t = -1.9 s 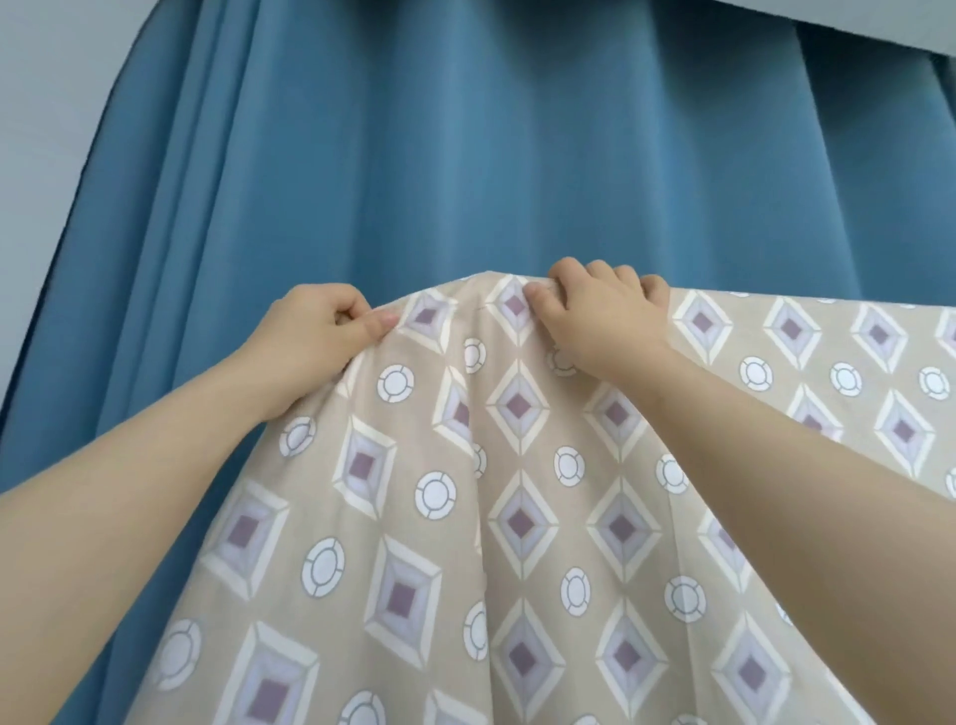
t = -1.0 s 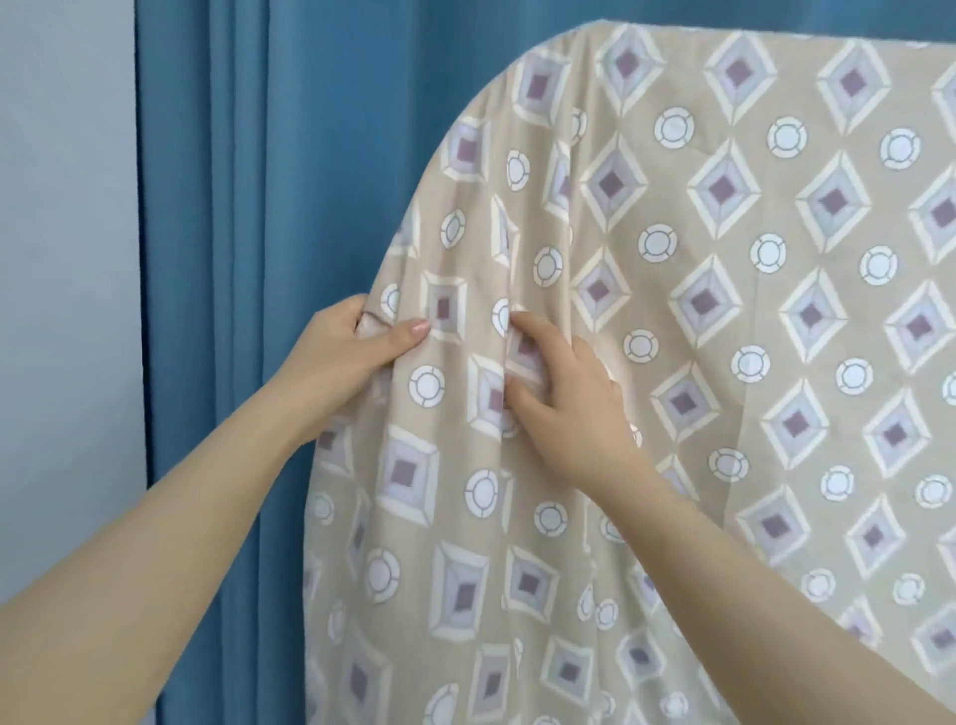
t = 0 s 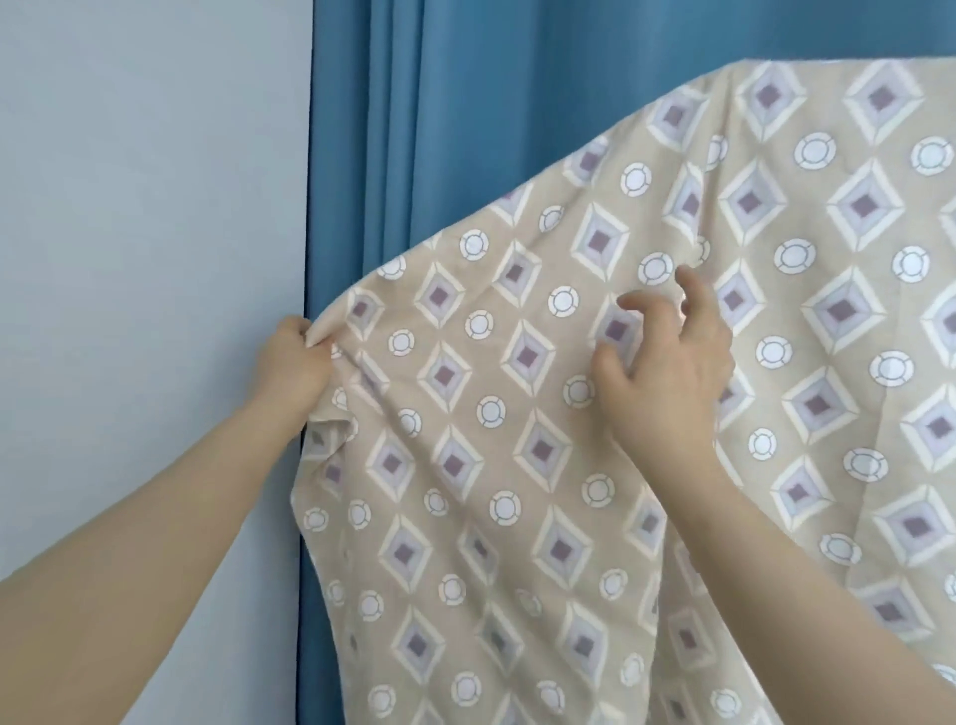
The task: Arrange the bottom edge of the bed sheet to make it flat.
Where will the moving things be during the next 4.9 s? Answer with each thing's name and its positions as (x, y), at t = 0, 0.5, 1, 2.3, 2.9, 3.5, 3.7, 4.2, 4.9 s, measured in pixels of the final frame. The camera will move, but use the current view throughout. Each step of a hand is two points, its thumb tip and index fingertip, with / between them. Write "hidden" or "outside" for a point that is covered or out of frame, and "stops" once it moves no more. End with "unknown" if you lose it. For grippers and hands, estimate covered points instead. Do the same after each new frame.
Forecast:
beige patterned bed sheet: (612, 478) (576, 473) (569, 438) (738, 359) (753, 332) (763, 316) (758, 322) (694, 313) (742, 300)
left hand: (329, 341)/(328, 345) (314, 351)/(319, 351) (293, 267)/(312, 266) (611, 154)/(629, 165) (668, 90)/(678, 108) (656, 115)/(689, 113) (624, 201)/(651, 199) (610, 110)/(604, 107) (643, 56)/(639, 84)
right hand: (611, 343)/(620, 305) (537, 337)/(538, 312) (555, 328)/(557, 304) (711, 78)/(696, 59) (756, 45)/(736, 64) (772, 45)/(747, 56) (778, 51)/(744, 56) (797, 56)/(757, 38) (874, 26)/(814, 23)

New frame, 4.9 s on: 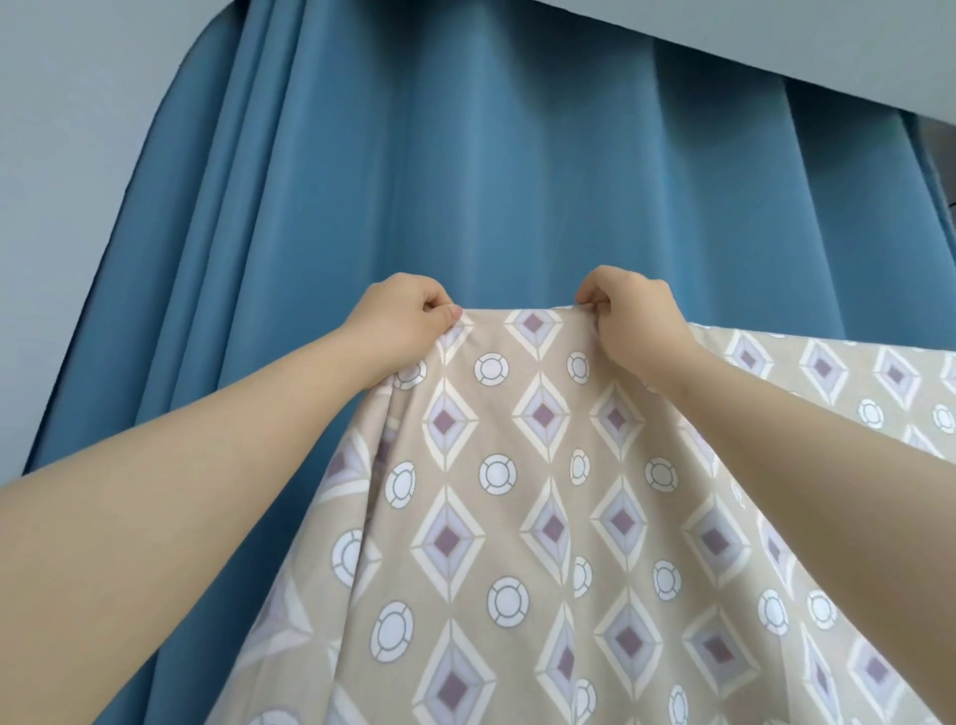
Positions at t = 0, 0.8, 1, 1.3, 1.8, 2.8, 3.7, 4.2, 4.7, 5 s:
beige patterned bed sheet: (575, 531) (640, 518) (648, 516) (634, 523) (549, 524) (506, 535) (511, 524) (555, 531) (629, 515) (663, 513)
left hand: (455, 302)/(455, 323) (579, 289)/(556, 317) (591, 289)/(570, 320) (557, 309)/(575, 320) (369, 379)/(396, 367) (297, 437)/(299, 408) (306, 397)/(304, 385) (492, 314)/(494, 316) (565, 307)/(562, 300) (626, 330)/(603, 325)
right hand: (624, 305)/(584, 294) (731, 307)/(694, 296) (732, 311)/(693, 300) (597, 295)/(578, 303) (579, 299)/(586, 321) (574, 310)/(582, 329) (523, 309)/(517, 306) (555, 314)/(532, 285) (635, 305)/(613, 295) (676, 317)/(654, 320)

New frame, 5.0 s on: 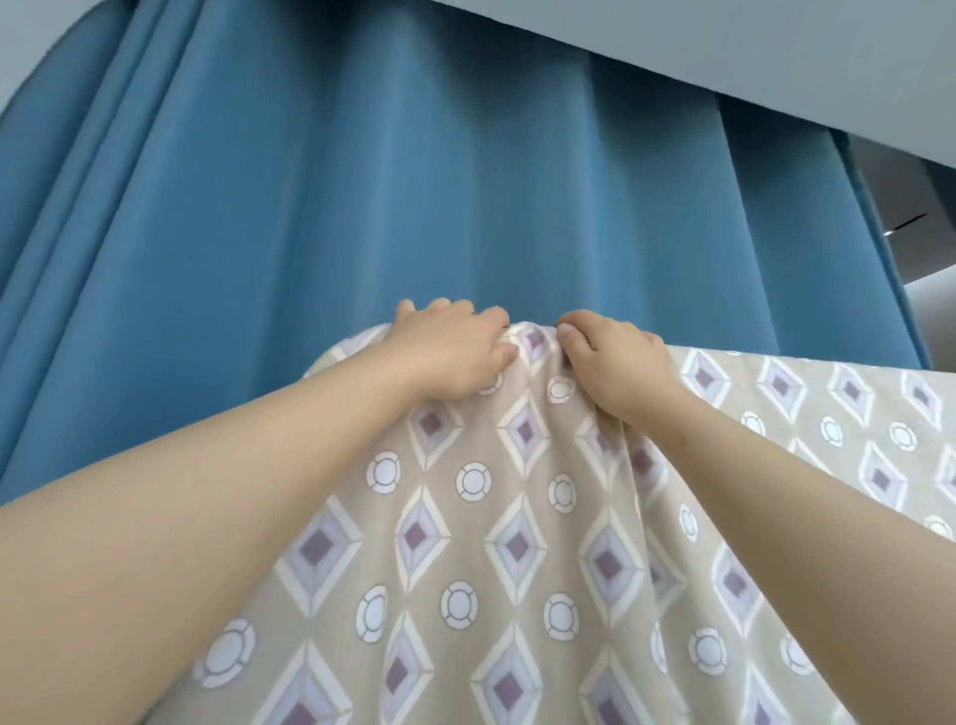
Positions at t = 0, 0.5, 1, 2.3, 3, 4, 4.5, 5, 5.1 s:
beige patterned bed sheet: (568, 538) (602, 543) (600, 551) outside outside outside outside outside outside
left hand: (510, 332)/(495, 328) (521, 328)/(504, 330) (505, 329)/(488, 315) outside unknown
right hand: (567, 318)/(552, 323) (667, 336)/(666, 364) (634, 341)/(658, 358) outside unknown

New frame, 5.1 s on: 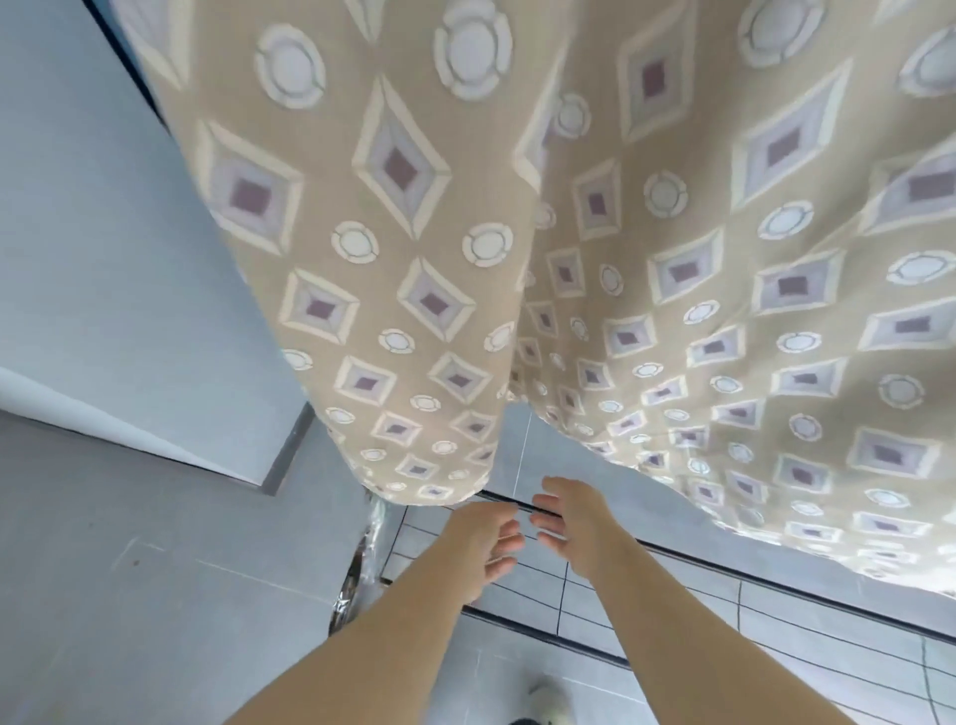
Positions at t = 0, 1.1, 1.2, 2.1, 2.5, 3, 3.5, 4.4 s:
beige patterned bed sheet: (597, 254) (524, 303) (523, 308) (882, 68) (882, 68) (882, 68) hidden hidden
left hand: (513, 511)/(514, 514) (429, 438)/(424, 436) (427, 439)/(423, 440) (581, 372)/(598, 376) unknown
right hand: (543, 487)/(535, 493) (569, 436)/(574, 436) (570, 441)/(574, 442) (666, 396)/(672, 400) unknown

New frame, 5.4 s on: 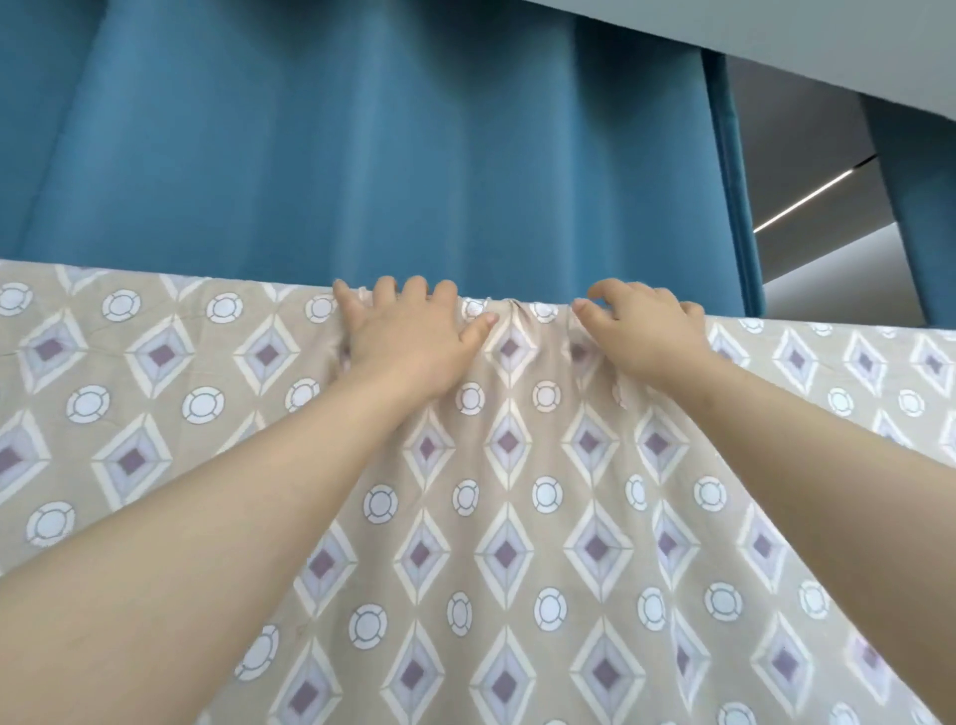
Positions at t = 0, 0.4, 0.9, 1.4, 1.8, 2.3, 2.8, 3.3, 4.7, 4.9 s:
beige patterned bed sheet: (508, 516) (605, 508) (716, 501) (758, 480) (842, 471) (943, 475) outside outside outside outside
left hand: (485, 309)/(442, 305) (639, 306)/(594, 315) (768, 317)/(728, 322) (797, 321)/(758, 330) (881, 310)/(828, 332) outside outside outside outside outside
right hand: (577, 294)/(587, 289) (647, 311)/(632, 313) (801, 316)/(770, 324) (879, 321)/(846, 329) outside outside outside outside outside outside

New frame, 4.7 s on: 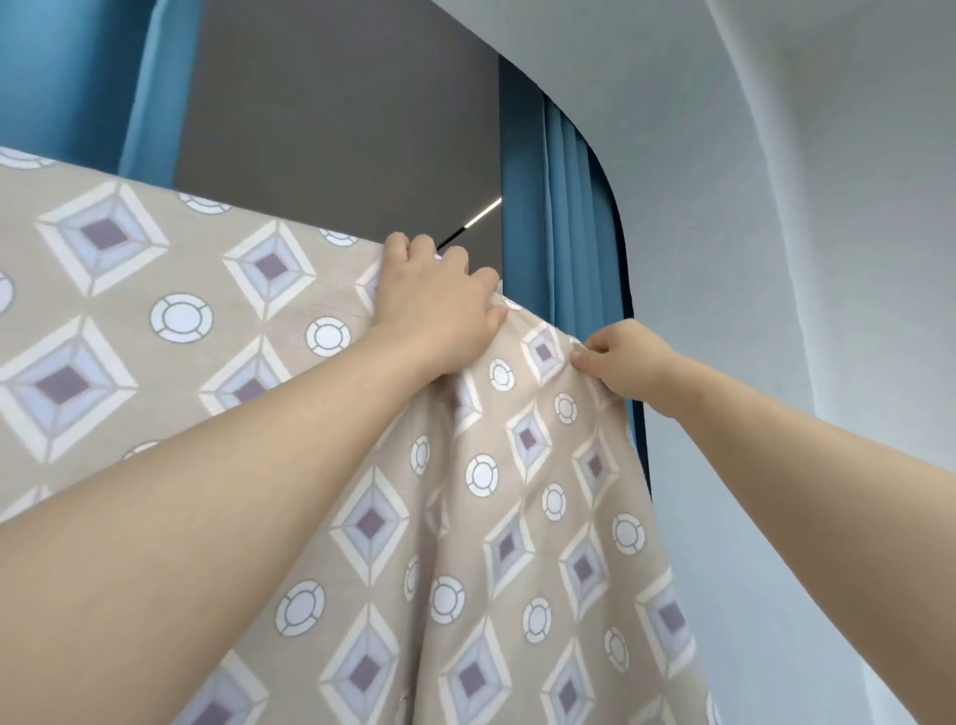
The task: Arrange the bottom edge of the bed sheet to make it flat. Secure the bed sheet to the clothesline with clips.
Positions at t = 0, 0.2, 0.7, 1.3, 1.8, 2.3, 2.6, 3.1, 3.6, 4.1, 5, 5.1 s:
beige patterned bed sheet: (373, 478) (387, 476) (345, 416) (350, 416) (340, 427) (278, 454) (274, 494) (288, 553) (284, 622) outside stops
left hand: (504, 289)/(483, 279) (514, 299)/(493, 281) (532, 349)/(524, 326) (529, 364)/(523, 344) (501, 373)/(499, 348) (474, 412)/(474, 386) (478, 466)/(475, 443) (478, 613)/(480, 571) outside outside outside outside
right hand: (575, 352)/(593, 378) (593, 325)/(591, 355) (621, 471)/(616, 475) (648, 421)/(637, 428) (626, 394)/(605, 408) (509, 402)/(510, 410) (546, 392)/(495, 414) (537, 589)/(535, 575) outside outside outside outside

